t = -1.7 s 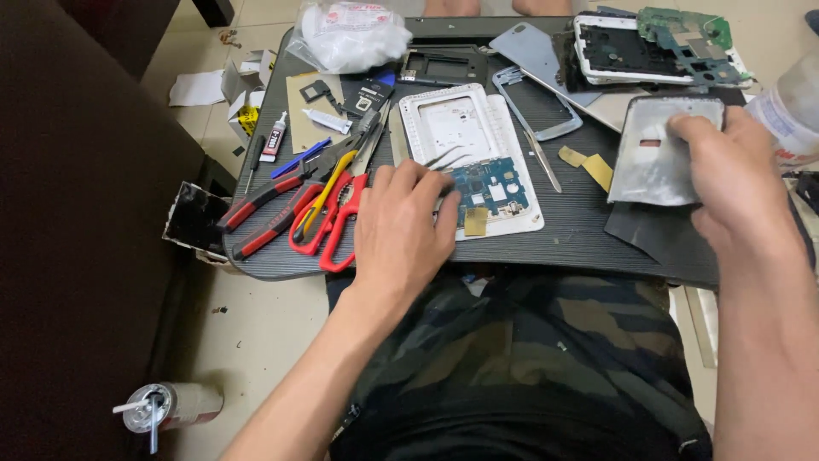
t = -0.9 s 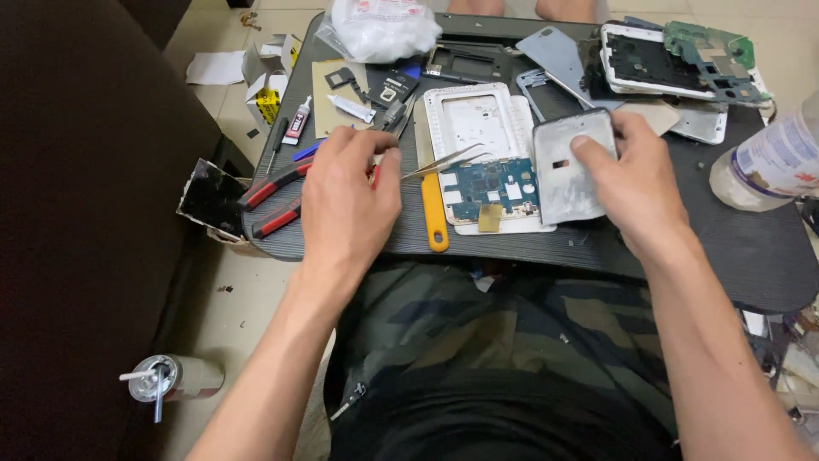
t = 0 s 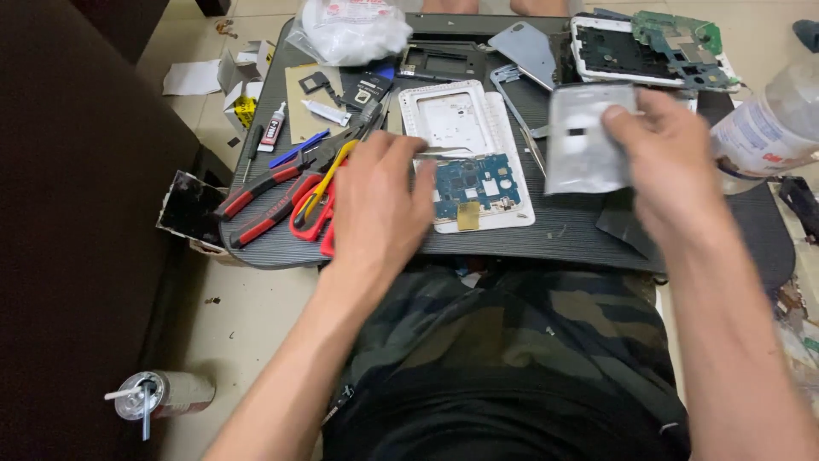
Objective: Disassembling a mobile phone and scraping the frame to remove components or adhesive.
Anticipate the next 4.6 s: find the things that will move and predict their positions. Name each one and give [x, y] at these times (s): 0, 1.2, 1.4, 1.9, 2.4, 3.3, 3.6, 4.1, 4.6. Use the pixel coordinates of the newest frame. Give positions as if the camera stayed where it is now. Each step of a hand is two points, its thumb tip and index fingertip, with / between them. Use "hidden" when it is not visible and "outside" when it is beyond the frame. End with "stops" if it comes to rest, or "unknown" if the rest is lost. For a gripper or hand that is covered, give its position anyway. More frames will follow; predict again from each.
silver phone screen panel with black rim: [591, 138] [608, 163] [618, 165] [621, 169] [621, 169] [621, 169] hidden hidden hidden
white tablet frame with blue circuit board: [458, 151] [458, 151] [458, 151] [461, 145] [429, 108] [373, 140] [378, 134] [383, 135] [376, 138]
white tablet back cover: [507, 156] [507, 156] [507, 156] [507, 156] [507, 156] [463, 156] [527, 119] [547, 144] [549, 143]
curved metal tweezers: [435, 152] [373, 87] stops
left hand: [429, 167]/[420, 148] [469, 183]/[450, 159] [444, 190]/[412, 171] [452, 184]/[422, 173] [414, 119]/[407, 131] [369, 173]/[318, 139] [349, 170]/[329, 134] [359, 170]/[333, 140] [450, 149]/[432, 137]
right hand: [613, 119]/[615, 94] [645, 140]/[657, 122] [640, 143]/[663, 122] [506, 175]/[524, 159] [530, 171]/[530, 159] [450, 200]/[530, 138] [581, 119]/[570, 115] [594, 140]/[602, 133] [598, 142]/[601, 136]

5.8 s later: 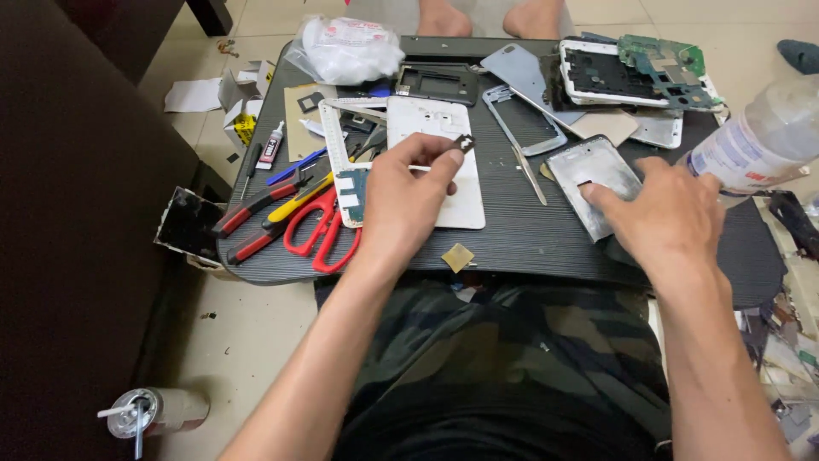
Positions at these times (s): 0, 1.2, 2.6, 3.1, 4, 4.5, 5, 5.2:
silver phone screen panel with black rim: [596, 183] [521, 177] [516, 178] [508, 181] [506, 183] [513, 178] [517, 178] [519, 176]
razor blade: [461, 145] [468, 167] [465, 140] [468, 142] [471, 158] [474, 160] [482, 167] [484, 169]
left hand: [454, 161]/[458, 156] [455, 175]/[452, 180] [464, 147]/[467, 146] [466, 150]/[469, 152] [475, 168]/[478, 173] [472, 171]/[475, 174] [477, 178]/[477, 179] [480, 183]/[481, 183]
right hand: [590, 193]/[640, 172] [528, 172]/[533, 159] [541, 154]/[487, 163] [531, 156]/[477, 173] [531, 158]/[478, 173] [549, 156]/[497, 151] [554, 156]/[508, 148] [558, 156]/[510, 153]

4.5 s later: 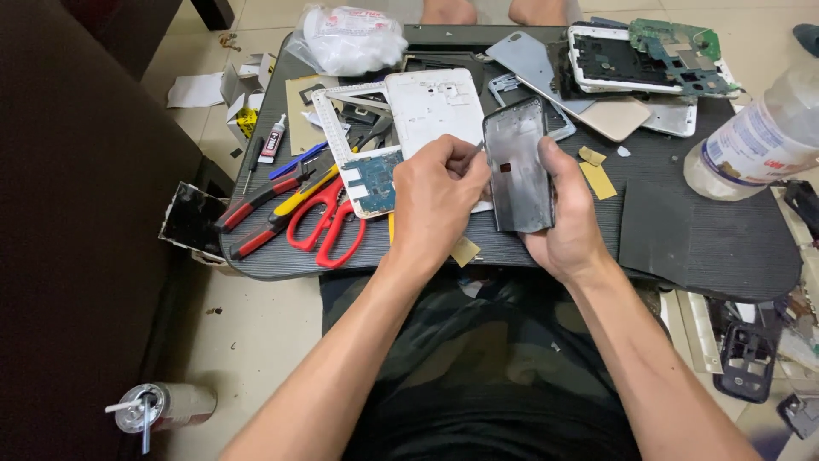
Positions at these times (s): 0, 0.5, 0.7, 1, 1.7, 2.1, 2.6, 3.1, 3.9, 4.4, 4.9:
silver phone screen panel with black rim: [518, 165] [526, 165] [528, 163] [528, 163] [537, 158] [543, 152] stops
razor blade: [479, 147] [486, 155] [488, 157] [488, 157] [493, 168] [497, 176] [497, 178] [494, 180] [499, 206] stops
left hand: [477, 159]/[480, 163] [482, 166]/[483, 167] [485, 171]/[486, 172] [485, 168]/[485, 170] [490, 176]/[486, 174] [496, 183]/[494, 183] [496, 187]/[495, 188] [488, 188]/[486, 185] [494, 217]/[495, 216] [494, 207]/[493, 208] [497, 208]/[496, 208]
right hand: [556, 143]/[502, 138] [561, 143]/[514, 136] [565, 142]/[516, 140] [561, 140]/[511, 140] [569, 137]/[515, 134] [580, 133]/[526, 129] [580, 133]/[525, 125] [578, 133]/[522, 128] [583, 129]/[521, 134] [583, 129]/[520, 130] [589, 128]/[524, 127]

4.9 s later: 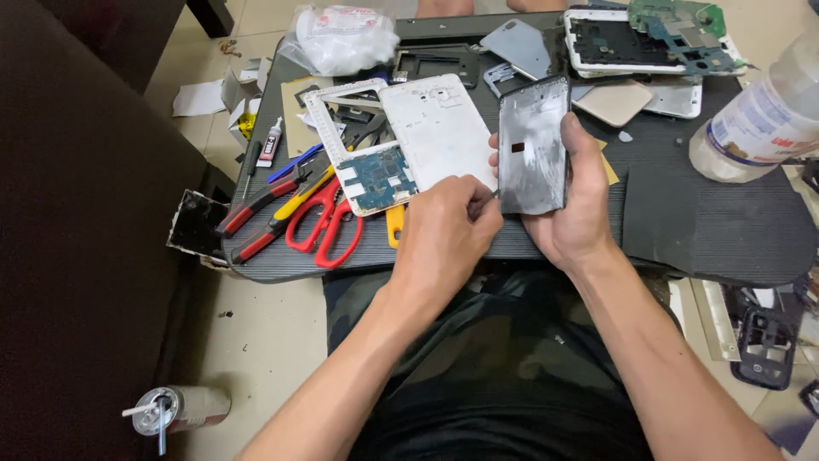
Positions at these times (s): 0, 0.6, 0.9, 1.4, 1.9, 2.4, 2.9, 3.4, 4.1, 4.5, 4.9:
silver phone screen panel with black rim: [532, 146] [526, 138] [505, 150] [498, 151] [498, 151] [498, 151] [498, 151] [498, 151] [498, 151] [523, 133] [548, 138]
razor blade: [494, 195] [463, 145] [458, 140] [460, 137] [445, 130] [438, 124] [444, 123] [395, 68] [440, 99] [490, 135] [496, 139]
small gold square sheet: [457, 247] [457, 247] [457, 247] [457, 247] [449, 246] [450, 170] [446, 171] [442, 173] hidden hidden hidden
colorful printed cloth: hidden hidden hidden hidden hidden hidden hidden [398, 252] [456, 237] stops
left hand: [492, 203]/[491, 203] [462, 159]/[461, 160] [458, 156]/[459, 152] [461, 152]/[460, 155] [446, 145]/[445, 148] [438, 138]/[438, 140] [441, 136]/[445, 136] [400, 81]/[402, 91] [440, 112]/[442, 116] [493, 142]/[488, 141] [489, 147]/[488, 150]
right hand: [581, 116]/[517, 119] [549, 117]/[537, 132] [519, 139]/[560, 135] [485, 280]/[494, 298] [457, 270]/[456, 245] [462, 189]/[465, 168] [468, 273]/[473, 276] [404, 232]/[400, 236] [523, 112]/[554, 99] [523, 157]/[578, 129] [555, 149]/[582, 138]

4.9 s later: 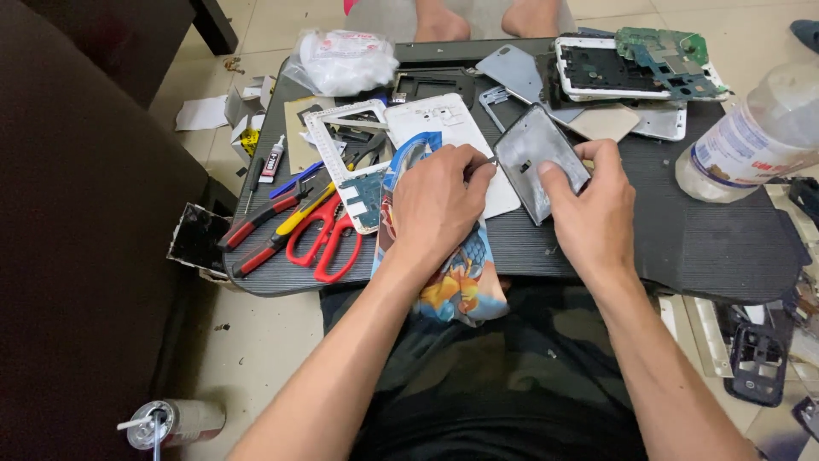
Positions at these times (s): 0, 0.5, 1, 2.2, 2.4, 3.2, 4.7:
left hand: [485, 167]/[484, 170] [486, 163]/[484, 161] [486, 166]/[483, 166] [493, 184]/[487, 190] stops
right hand: [548, 170]/[573, 160] [537, 173]/[560, 173] [527, 174]/[551, 180] stops

